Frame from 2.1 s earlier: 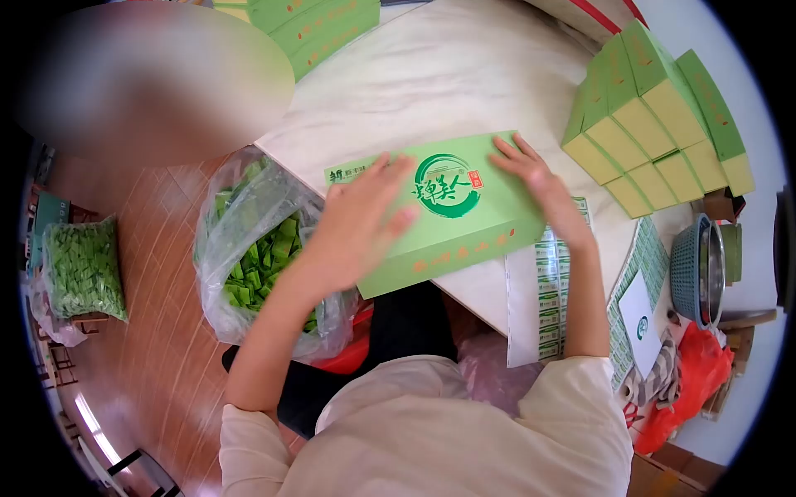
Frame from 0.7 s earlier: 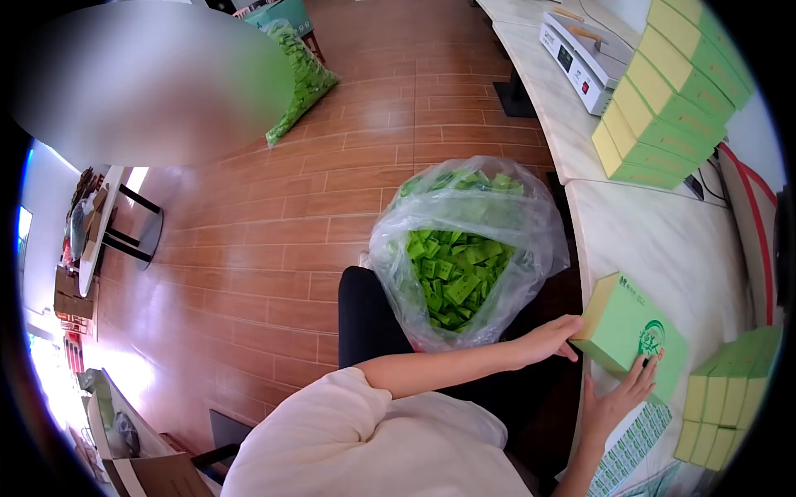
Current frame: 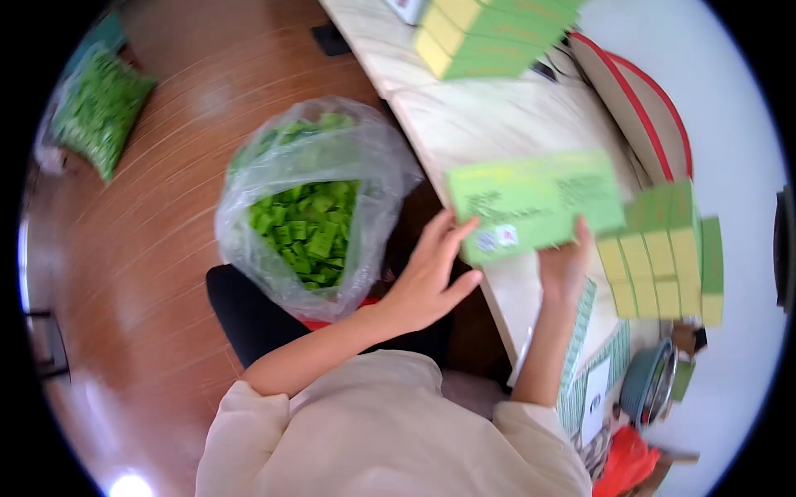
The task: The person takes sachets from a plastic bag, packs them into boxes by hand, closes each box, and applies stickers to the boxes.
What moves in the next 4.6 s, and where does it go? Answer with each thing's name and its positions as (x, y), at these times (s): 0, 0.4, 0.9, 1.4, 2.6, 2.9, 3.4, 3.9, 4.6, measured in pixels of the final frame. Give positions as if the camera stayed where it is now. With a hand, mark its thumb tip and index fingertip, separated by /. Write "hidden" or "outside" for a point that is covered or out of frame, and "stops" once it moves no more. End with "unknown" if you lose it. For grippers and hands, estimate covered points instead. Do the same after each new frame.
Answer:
green cardboard tea box: (535, 205) (504, 196) (506, 192) stops
small green and white sticker: hidden hidden hidden (537, 368) (545, 251) (532, 219) stops
left hand: (479, 275)/(474, 219) (483, 269)/(483, 217) (505, 369)/(535, 357) (513, 359)/(541, 340) (530, 236)/(539, 231) (528, 227)/(529, 204) (499, 240)/(507, 230) (497, 239)/(505, 231) (506, 261)/(524, 218)
right hand: (582, 218)/(565, 206) (570, 274)/(581, 265) (545, 370)/(562, 362) (527, 372)/(549, 364) (540, 266)/(562, 243) (545, 216)/(545, 212) (531, 212)/(529, 211) (532, 213)/(530, 211) (580, 190)/(576, 191)

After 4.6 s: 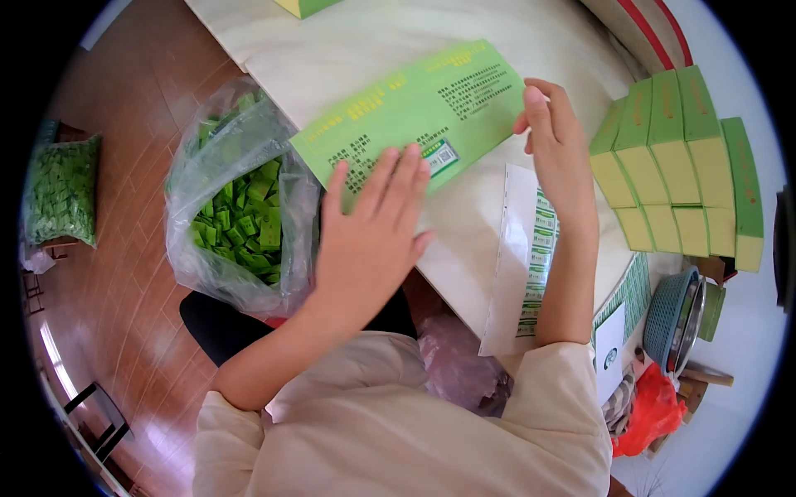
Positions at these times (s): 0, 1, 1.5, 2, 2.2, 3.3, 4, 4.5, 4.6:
green cardboard tea box: (408, 122) (387, 120) (405, 40) (410, 2) outside stops
green cardboard tea box: (705, 134) (705, 134) (705, 134) (705, 134) (705, 134) (702, 129) (338, 183) (290, 180) (309, 170)
small green and white sticker: (437, 158) (395, 154) (393, 48) (392, 4) (404, 0) (404, 0) hidden hidden hidden
left hand: (419, 236)/(426, 169) (289, 171)/(288, 161) (318, 96)/(295, 71) (331, 161)/(315, 115) (331, 163)/(317, 116) (334, 169)/(306, 123) (222, 191)/(224, 160) (246, 201)/(233, 197) (258, 203)/(242, 201)
right hand: (522, 96)/(523, 98) (462, 92)/(485, 79) (330, 112)/(388, 41) (367, 48)/outside (493, 16)/outside (675, 91)/(678, 100) (395, 258)/(428, 121) (408, 197)/(382, 142) (442, 177)/(443, 134)

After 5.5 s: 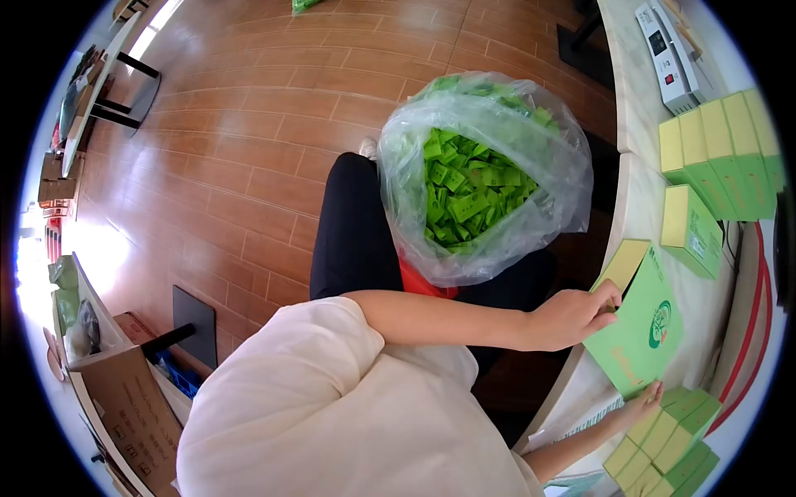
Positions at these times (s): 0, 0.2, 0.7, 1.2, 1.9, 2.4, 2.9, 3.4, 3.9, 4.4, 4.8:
green cardboard tea box: (634, 321) (643, 337) (664, 330) (662, 309) (661, 278) stops
left hand: (608, 320)/(609, 301) (619, 333)/(626, 321) (604, 358)/(613, 344) (603, 348)/(617, 339) (351, 238)/(357, 218) (355, 234)/(359, 220) stops
right hand: (657, 388)/(660, 385) (674, 418)/(676, 409) (703, 338)/(725, 352) (681, 310)/(685, 322) (722, 214)/(702, 176) (688, 289)/(672, 251) (657, 293)/(647, 262) (636, 283)/(633, 261) (619, 273)/(619, 252) unknown

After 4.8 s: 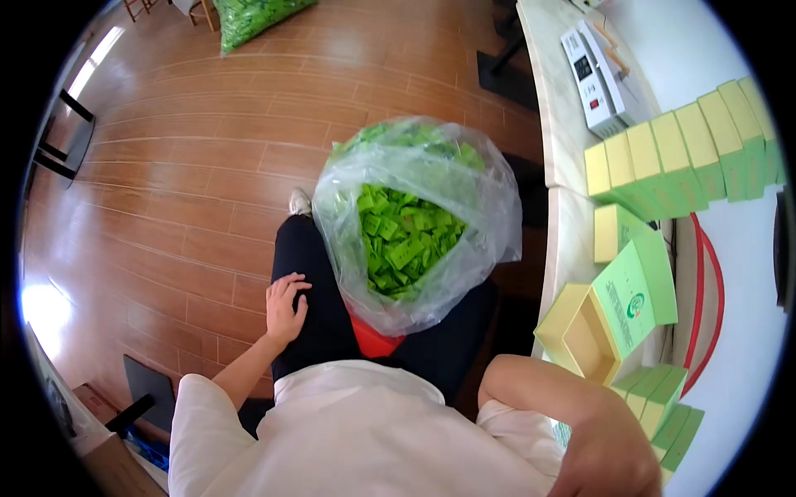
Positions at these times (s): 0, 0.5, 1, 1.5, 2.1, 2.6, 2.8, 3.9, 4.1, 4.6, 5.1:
bunch of green sachets: hidden hidden (398, 257) (349, 257) (353, 264) (373, 294) (377, 295) (376, 283) (375, 291) (363, 276) (365, 287)
left hand: (302, 298)/(307, 287) (308, 290)/(312, 281) (348, 261)/(340, 243) (363, 261)/(356, 258) (362, 247)/(363, 254) (376, 269)/(392, 288) (377, 283)/(390, 285) (382, 273)/(380, 270) (384, 279)/(377, 272) (375, 262)/(356, 258) (376, 276)/(362, 270)
right hand: outside (410, 253)/(406, 232) (404, 257)/(404, 251) (377, 261)/(389, 252) (427, 247)/(422, 244) (386, 267)/(387, 260) (415, 256)/(418, 251) (387, 290)/(386, 283) (382, 297)/(388, 289) (375, 311)/(377, 301) (372, 322)/(375, 313)

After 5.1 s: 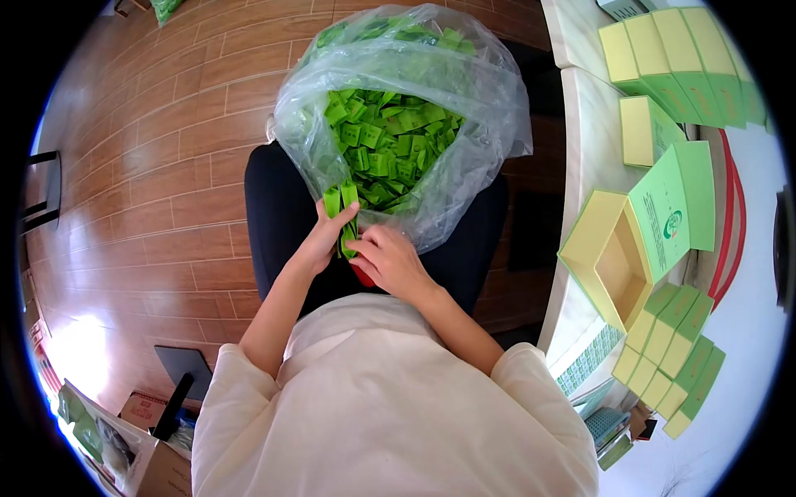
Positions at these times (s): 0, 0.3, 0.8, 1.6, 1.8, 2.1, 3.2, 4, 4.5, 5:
bunch of green sachets: (343, 217) (348, 227) (347, 220) (352, 248) (351, 279) (396, 274) (638, 278) (617, 282) (598, 260) (611, 261)
left hand: (355, 201)/(340, 195) (361, 214)/(343, 199) (352, 203)/(352, 198) (358, 233)/(345, 202) (357, 273)/(345, 244) (413, 259)/(400, 220) (666, 250)/(654, 226) (648, 243)/(631, 231) (621, 252)/(634, 194) (598, 308)/(599, 237)
right hand: (357, 259)/(359, 249) (365, 230)/(367, 223) (367, 165)/(379, 146) (365, 230)/(365, 207) (360, 270)/(360, 237) (418, 256)/(421, 219) (665, 264)/(670, 230) (646, 260)/(633, 235) (635, 250)/(622, 252) (620, 252)/(617, 250)

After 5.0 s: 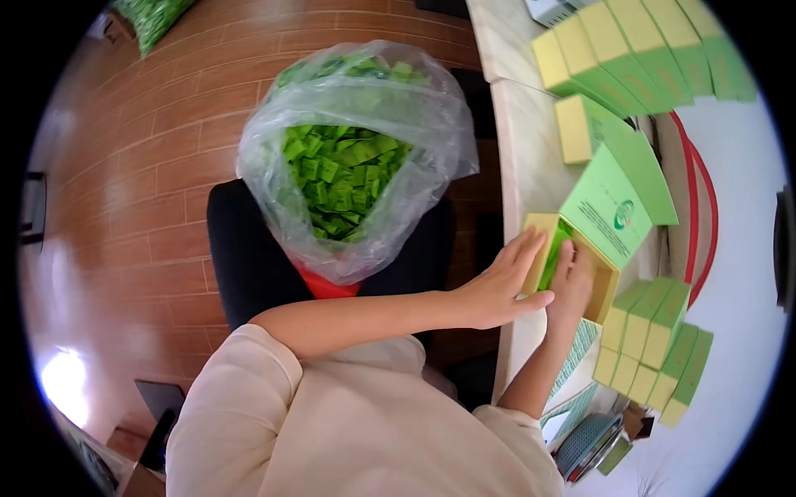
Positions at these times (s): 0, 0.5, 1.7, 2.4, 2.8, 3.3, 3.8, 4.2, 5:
bunch of green sachets: hidden hidden (309, 152) (329, 203) (355, 184) (318, 198) (318, 212) (306, 212) (306, 233)
left hand: (545, 299)/(536, 231) (306, 217)/(310, 210) (286, 209)/(292, 206) (292, 198)/(292, 187) (255, 199)/(259, 183) (291, 198)/(298, 186) (311, 201)/(311, 187) (307, 195)/(298, 181) (316, 217)/(302, 200)
right hand: (564, 244)/(563, 244) (342, 164)/(344, 161) (307, 155)/(315, 148) (340, 216)/(337, 204) (374, 193)/(362, 187) (356, 199)/(336, 193) (332, 209)/(319, 211) (330, 193)/(337, 196) (332, 229)/(339, 214)

